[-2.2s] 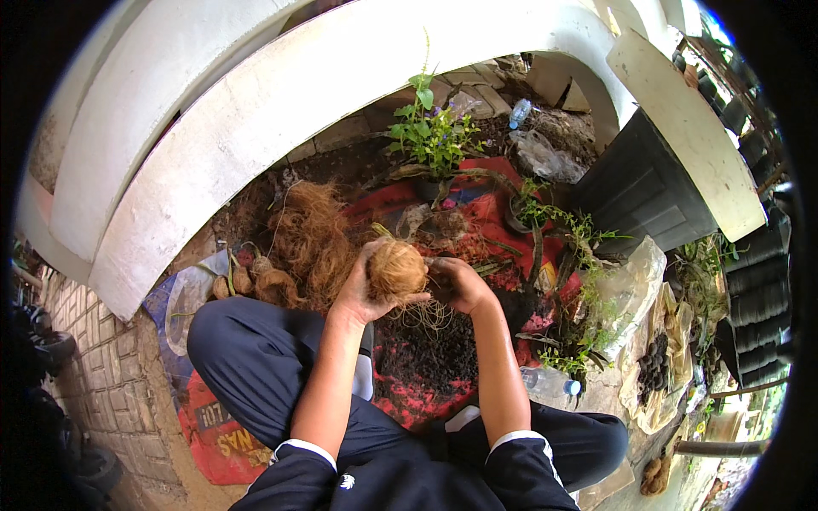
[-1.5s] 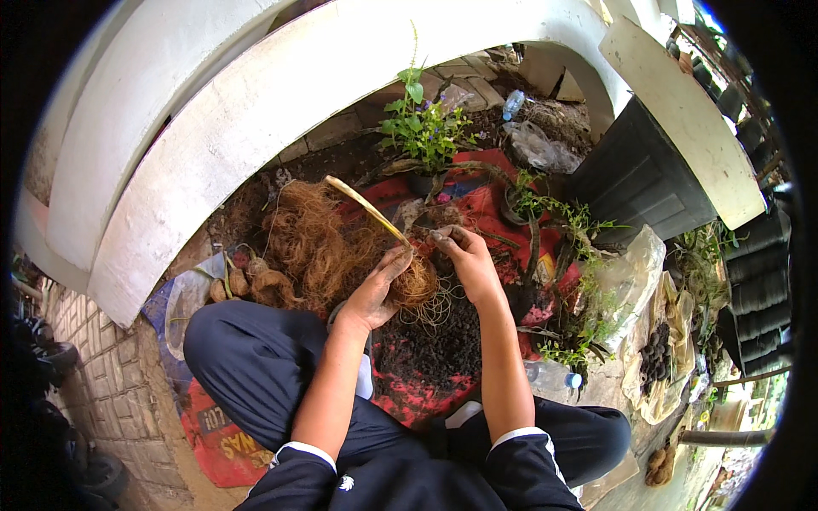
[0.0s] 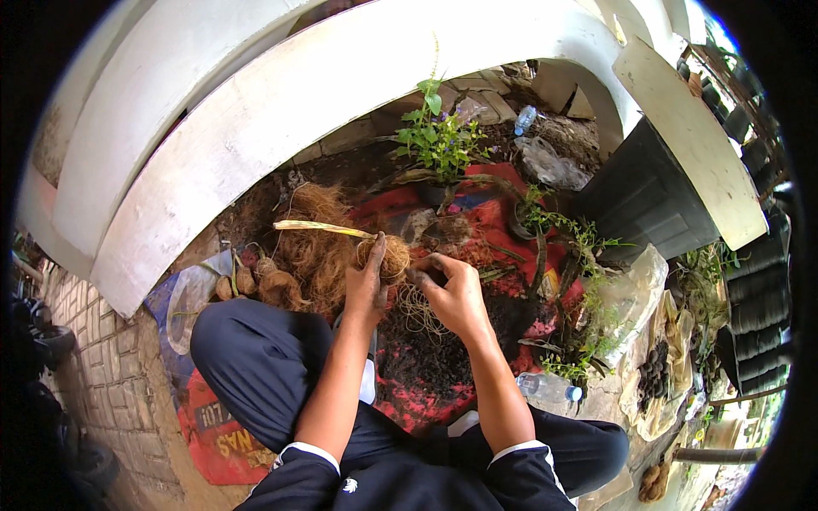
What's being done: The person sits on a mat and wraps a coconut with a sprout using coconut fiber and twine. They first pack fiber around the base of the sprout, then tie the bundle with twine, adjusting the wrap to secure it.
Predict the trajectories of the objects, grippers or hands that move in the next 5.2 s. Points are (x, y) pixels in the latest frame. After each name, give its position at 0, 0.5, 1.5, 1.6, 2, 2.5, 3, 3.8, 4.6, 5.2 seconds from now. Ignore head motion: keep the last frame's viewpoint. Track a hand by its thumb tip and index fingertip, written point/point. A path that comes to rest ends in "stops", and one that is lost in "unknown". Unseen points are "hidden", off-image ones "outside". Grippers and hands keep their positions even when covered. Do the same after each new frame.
fiber-wrapped ball with green sprout: (386, 258) (389, 256) (392, 263) (392, 263) (415, 282) (423, 280) (424, 277) (414, 268) (399, 260) (396, 260)
thin tan twine: (415, 304) (414, 310) (423, 314) (423, 314) (443, 311) (441, 314) (441, 314) (432, 312) (417, 316) (425, 314)
left hand: (382, 239)/(383, 239) (365, 235)/(394, 243) (365, 244)/(403, 251) (367, 245)/(404, 252) (409, 268)/(427, 259) (404, 255)/(429, 255) (419, 273)/(428, 252) (410, 264)/(417, 242) (376, 239)/(403, 241) (365, 242)/(403, 247)
right hand: (415, 280)/(416, 269) (399, 291)/(392, 294) (427, 283)/(421, 292) (428, 282)/(424, 291) (455, 250)/(446, 254) (451, 248)/(442, 253) (455, 247)/(448, 246) (435, 262)/(437, 262) (416, 311)/(408, 304) (427, 296)/(419, 302)

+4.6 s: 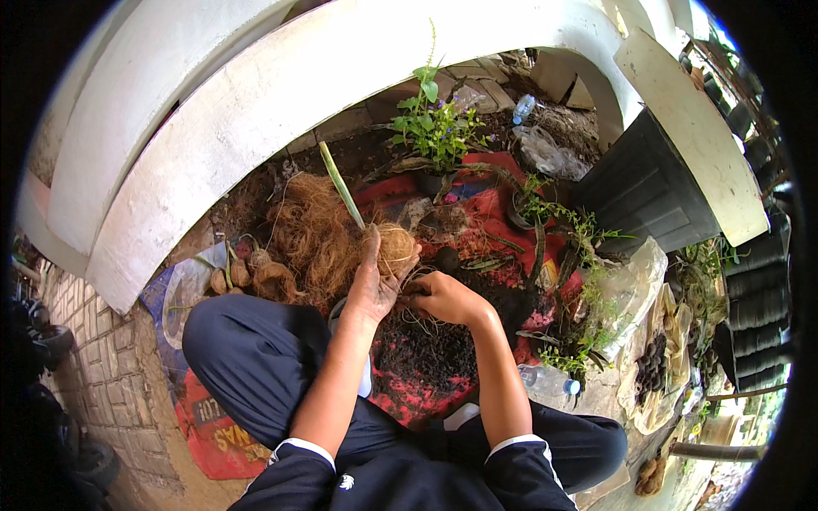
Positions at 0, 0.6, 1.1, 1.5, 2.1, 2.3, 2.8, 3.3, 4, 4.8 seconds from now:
fiber-wrapped ball with green sprout: (394, 250) (391, 251) (425, 279) (417, 267) (397, 252) (399, 254) (394, 245) (414, 270) (417, 277) (390, 257)
thin tan twine: (413, 308) (421, 306) (447, 308) (438, 305) (425, 302) (428, 299) (413, 308) (430, 309) (436, 308) (407, 305)
left hand: (370, 230)/(398, 231) (359, 232)/(398, 237) (424, 277)/(436, 248) (412, 260)/(423, 242) (379, 243)/(397, 234) (382, 244)/(398, 235) (370, 235)/(390, 232) (388, 243)/(414, 242) (405, 243)/(428, 252) (370, 232)/(385, 234)
right hand: (412, 302)/(403, 295) (423, 287)/(415, 293) (466, 234)/(453, 239) (454, 248)/(446, 251) (423, 276)/(418, 274) (445, 258)/(436, 272) (406, 291)/(402, 294) (441, 260)/(431, 262) (445, 242)/(438, 243) (407, 297)/(408, 307)

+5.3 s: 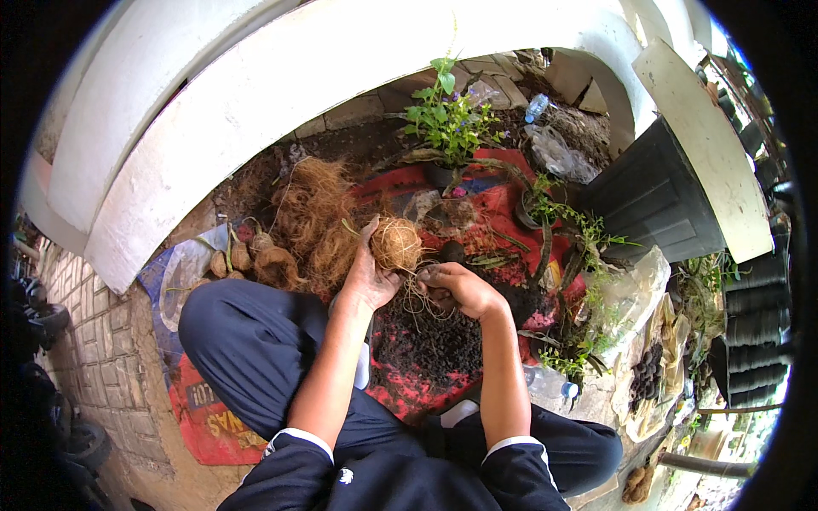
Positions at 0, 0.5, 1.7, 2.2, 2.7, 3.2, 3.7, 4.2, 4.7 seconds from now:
fiber-wrapped ball with green sprout: (395, 244) (403, 266) (420, 263) (412, 255) (396, 252) (397, 246) (407, 262) (425, 271) (400, 254)
thin tan twine: (421, 296) (434, 303) (439, 300) (433, 298) (410, 304) (429, 297) (441, 299) (444, 300) (420, 302)
left hand: (369, 220)/(400, 226) (384, 230)/(422, 241) (413, 240)/(424, 237) (408, 241)/(416, 235) (377, 229)/(397, 231) (370, 227)/(403, 231) (397, 242)/(432, 250) (431, 266)/(438, 250) (386, 225)/(401, 226)
right hand: (426, 278)/(417, 285) (448, 255)/(441, 264) (444, 247)/(437, 249) (438, 259)/(430, 262) (407, 300)/(399, 295) (436, 275)/(427, 281) (456, 252)/(445, 254) (461, 236)/(450, 240) (419, 285)/(415, 284)

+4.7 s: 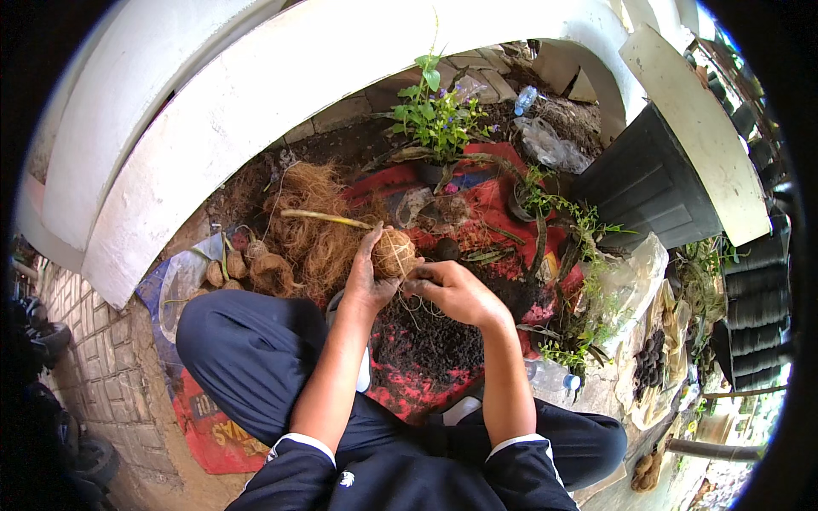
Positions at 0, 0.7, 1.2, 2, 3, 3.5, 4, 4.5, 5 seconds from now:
fiber-wrapped ball with green sprout: (392, 254) (383, 250) (415, 272) (414, 259) (404, 262) (406, 259) (388, 249) (423, 272) (400, 265)
thin tan twine: (414, 301) (428, 293) (442, 298) (434, 299) (430, 300) (428, 299) (405, 301) (441, 301) (432, 295)
left hand: (377, 226)/(392, 226) (354, 229)/(397, 228) (406, 247)/(424, 244) (404, 235)/(418, 231) (380, 228)/(411, 237) (390, 228)/(411, 237) (362, 230)/(408, 231) (414, 241)/(431, 243) (379, 227)/(401, 231)
right hand: (412, 285)/(409, 284) (436, 261)/(426, 266) (449, 235)/(439, 241) (438, 246)/(431, 249) (451, 251)/(444, 258) (432, 271)/(427, 272) (405, 289)/(398, 298) (462, 231)/(452, 235) (438, 246)/(429, 252)

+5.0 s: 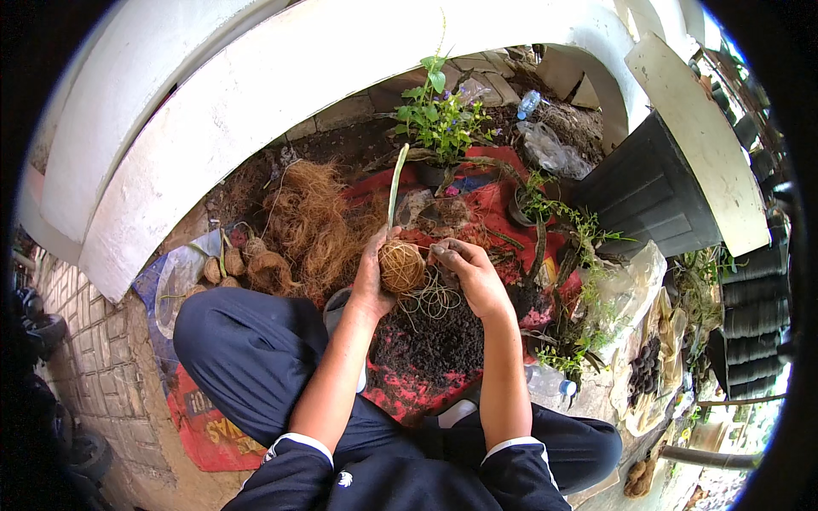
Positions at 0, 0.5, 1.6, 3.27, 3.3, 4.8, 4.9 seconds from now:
fiber-wrapped ball with green sprout: (400, 267) (388, 258) (414, 277) (397, 282) (399, 285) (400, 240) (397, 241)
thin tan twine: (432, 299) (407, 303) (437, 305) (428, 310) (427, 312) (410, 298) (404, 299)
left hand: (380, 228)/(402, 233) (362, 227)/(388, 228) (399, 242)/(424, 246) (379, 253)/(412, 249) (381, 257)/(416, 252) (391, 234)/(389, 225) (388, 232)/(387, 227)
right hand: (439, 250)/(430, 255) (402, 294)/(397, 298) (451, 239)/(441, 247) (423, 288)/(413, 293) (426, 283)/(416, 288) (413, 268)/(407, 269) (406, 278)/(401, 272)

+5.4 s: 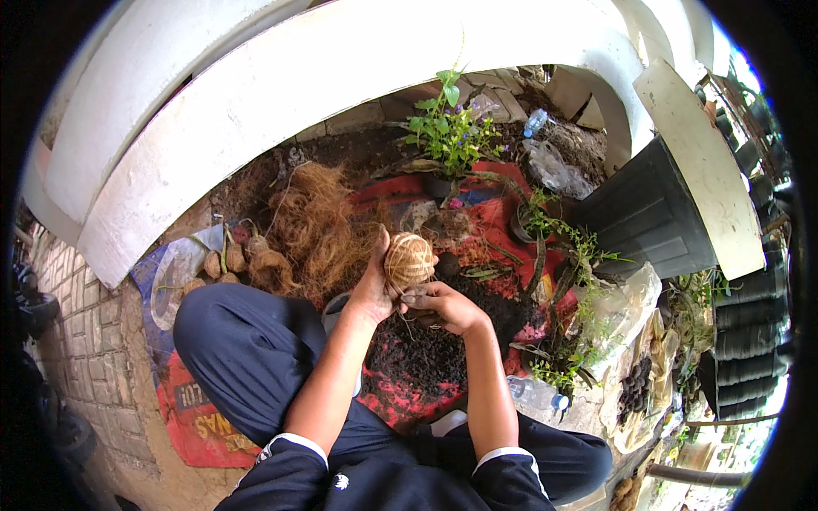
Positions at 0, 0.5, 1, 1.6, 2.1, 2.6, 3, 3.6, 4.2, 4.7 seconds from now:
fiber-wrapped ball with green sprout: (408, 261) (417, 291) (405, 271) (392, 268) (393, 265) (412, 281) (423, 280) (406, 268) (417, 280) (417, 283)
thin tan twine: (417, 312) (435, 318) (405, 311) (402, 306) (399, 306) (429, 313) (430, 315) (406, 309) (433, 314) (436, 293)
left hand: (378, 233)/(424, 246) (399, 243)/(430, 260) (389, 233)/(405, 247) (375, 237)/(386, 239) (374, 232)/(393, 236) (402, 247)/(432, 257) (415, 252)/(434, 262) (396, 236)/(411, 247) (408, 250)/(426, 252) (410, 243)/(429, 259)
right hand: (413, 299)/(400, 302) (458, 253)/(447, 256) (409, 312)/(405, 314) (411, 331)/(406, 338) (410, 337)/(404, 344) (443, 273)/(433, 275) (461, 249)/(452, 251) (410, 315)/(402, 315) (454, 258)/(442, 256) (447, 256)/(437, 259)

